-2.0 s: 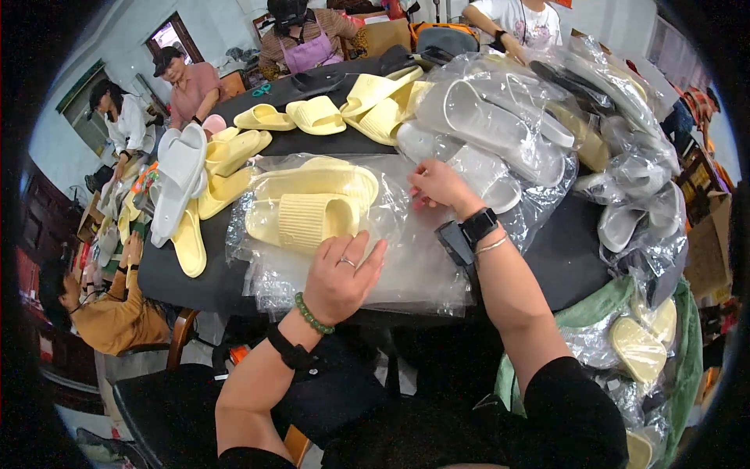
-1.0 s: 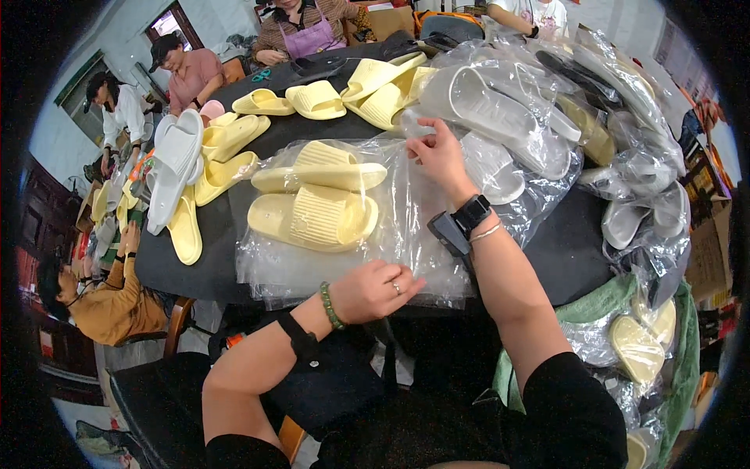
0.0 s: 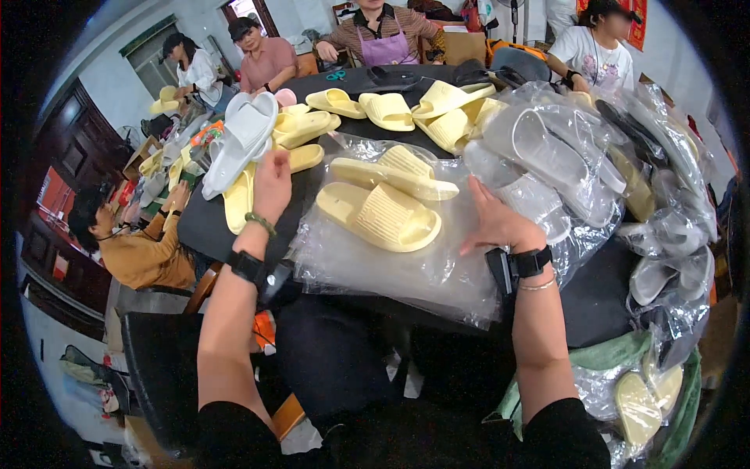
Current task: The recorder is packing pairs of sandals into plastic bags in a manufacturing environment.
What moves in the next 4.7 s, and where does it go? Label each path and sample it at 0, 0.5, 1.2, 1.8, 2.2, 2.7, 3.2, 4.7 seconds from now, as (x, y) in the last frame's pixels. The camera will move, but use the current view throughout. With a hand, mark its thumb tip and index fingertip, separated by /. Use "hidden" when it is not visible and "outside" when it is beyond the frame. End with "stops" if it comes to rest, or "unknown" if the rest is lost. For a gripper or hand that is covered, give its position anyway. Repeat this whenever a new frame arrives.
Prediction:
pair of yellow ribbed sandals: (384, 199) (384, 199) (398, 200) (355, 220) (371, 221) (240, 120) (400, 214) (361, 190)
clear plastic bag: (393, 213) (393, 213) (417, 214) (419, 216) (428, 219) stops
left hand: (280, 162)/(277, 152) (347, 189)/(358, 169) (375, 208)/(371, 177) (315, 232)/(339, 193) (353, 228)/(354, 212) (234, 109)/(231, 108) (401, 197)/(390, 197) (367, 173)/(350, 179)
right hand: (466, 252)/(475, 178) (464, 264)/(469, 187) (464, 268)/(469, 192) (465, 270)/(470, 195) (464, 272)/(469, 196) (465, 274)/(467, 196) (466, 266)/(465, 207) (469, 270)/(470, 223)

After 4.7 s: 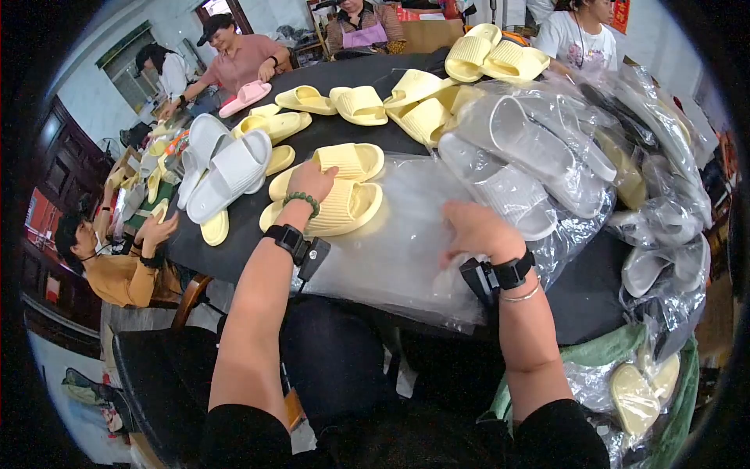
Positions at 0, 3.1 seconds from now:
left hand: (337, 171)/(320, 179) (414, 163)/(423, 166)
right hand: (449, 268)/(448, 217) (445, 240)/(447, 230)

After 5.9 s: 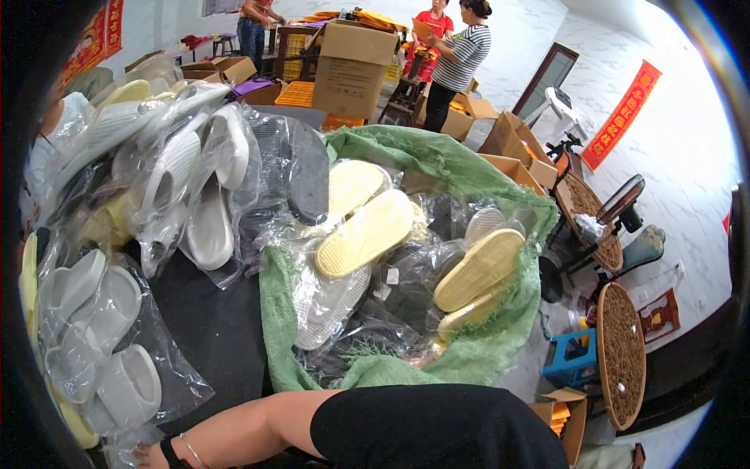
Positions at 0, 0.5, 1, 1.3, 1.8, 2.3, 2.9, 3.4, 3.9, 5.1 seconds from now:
right hand: outside (158, 464)/(148, 457) outside/(152, 460) outside unknown

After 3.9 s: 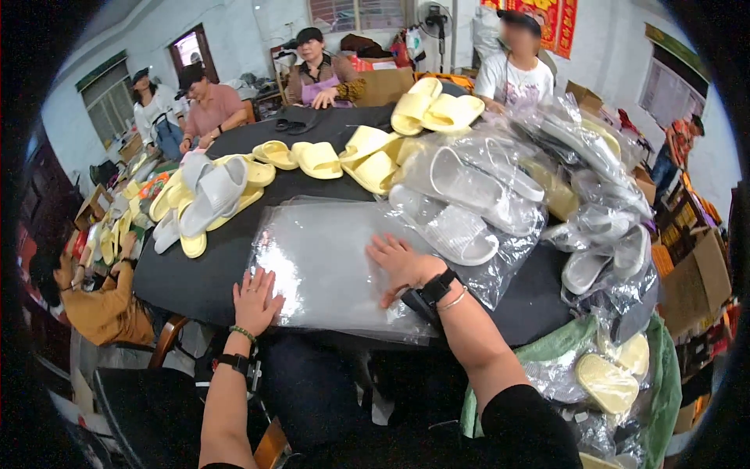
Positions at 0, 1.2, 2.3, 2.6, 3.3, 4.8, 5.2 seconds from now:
pair of white ribbed sandals: (475, 184) (475, 184) (417, 182) (344, 218) (338, 210) (331, 251) (331, 250)
clear plastic bag: (478, 184) (478, 184) (429, 173) (339, 230) (337, 215) (332, 266) (335, 263)
left hand: (280, 299)/(270, 274) (276, 298)/(269, 272) (285, 291)/(286, 264) (284, 294)/(280, 266) (279, 286)/(262, 289) (240, 225)/(254, 244) (267, 215)/(252, 215)
right hand: (391, 306)/(370, 247) (515, 172)/(485, 148) (454, 75)/(437, 70) (368, 97)/(361, 92) (338, 104)/(331, 98) (401, 253)/(405, 230) (405, 217)/(417, 202)

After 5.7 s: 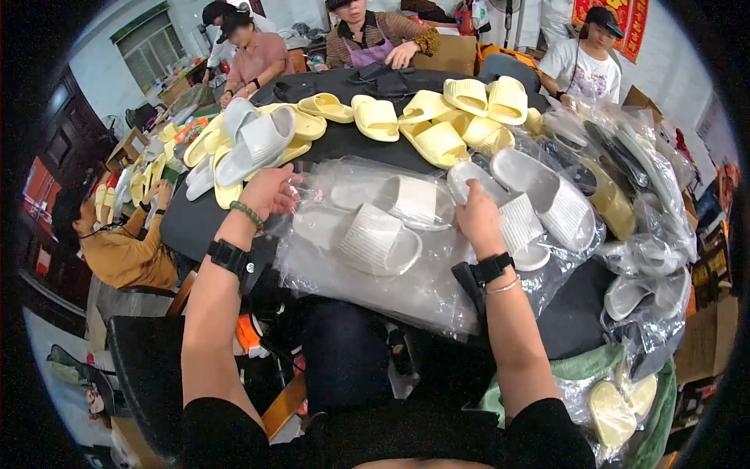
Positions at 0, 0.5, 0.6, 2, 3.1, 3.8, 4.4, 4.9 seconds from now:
pair of white ribbed sandals: (377, 220) (375, 224) (375, 225) (387, 226) (394, 230) (316, 209) (221, 138) (392, 224)
clear plastic bag: (377, 234) (375, 233) (376, 234) (396, 238) (398, 236) (402, 241) (405, 246) (405, 246)
left hand: (290, 160)/(299, 182) (308, 177)/(298, 187) (302, 181)/(291, 192) (273, 173)/(271, 190) (376, 233)/(388, 223) (302, 208)/(311, 203) (209, 143)/(205, 129) (386, 217)/(379, 205)
right hand: (464, 206)/(471, 186) (456, 214)/(469, 191) (455, 214)/(465, 194) (453, 215)/(460, 196) (456, 214)/(466, 194) (430, 285)/(439, 206) (438, 292)/(438, 219) (440, 297)/(432, 230)

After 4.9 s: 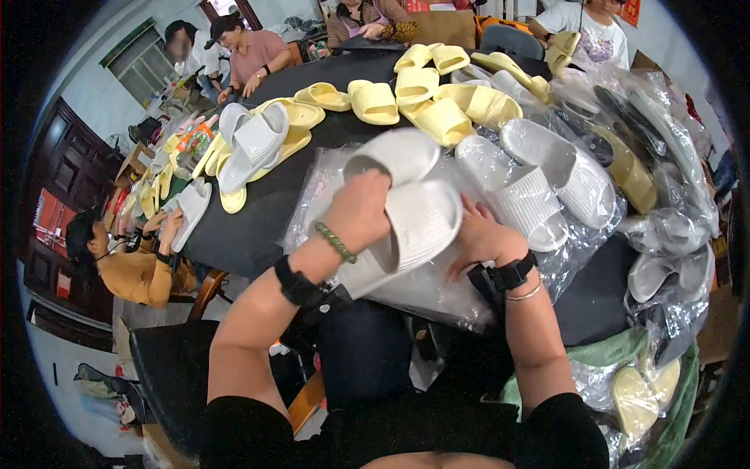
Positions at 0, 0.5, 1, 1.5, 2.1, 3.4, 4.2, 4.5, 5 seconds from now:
pair of white ribbed sandals: (396, 211) (347, 218) (350, 220) (348, 220) (237, 109) (226, 123) stops
bagged pair of white ribbed sandals: (537, 184) (537, 184) (537, 184) (537, 184) (537, 184) (532, 182) (539, 141) (408, 147) (368, 191)
left hand: (389, 204)/(380, 192) (343, 211)/(336, 204) (340, 210)/(336, 201) (346, 208)/(339, 203) (219, 85)/(218, 74) (383, 265)/(381, 223) (387, 266)/(381, 226) (380, 259)/(376, 225) (291, 205)/(278, 192)
right hand: (454, 283)/(442, 212) (460, 268)/(452, 197) (483, 346)/(481, 327) (440, 305)/(452, 248) unknown

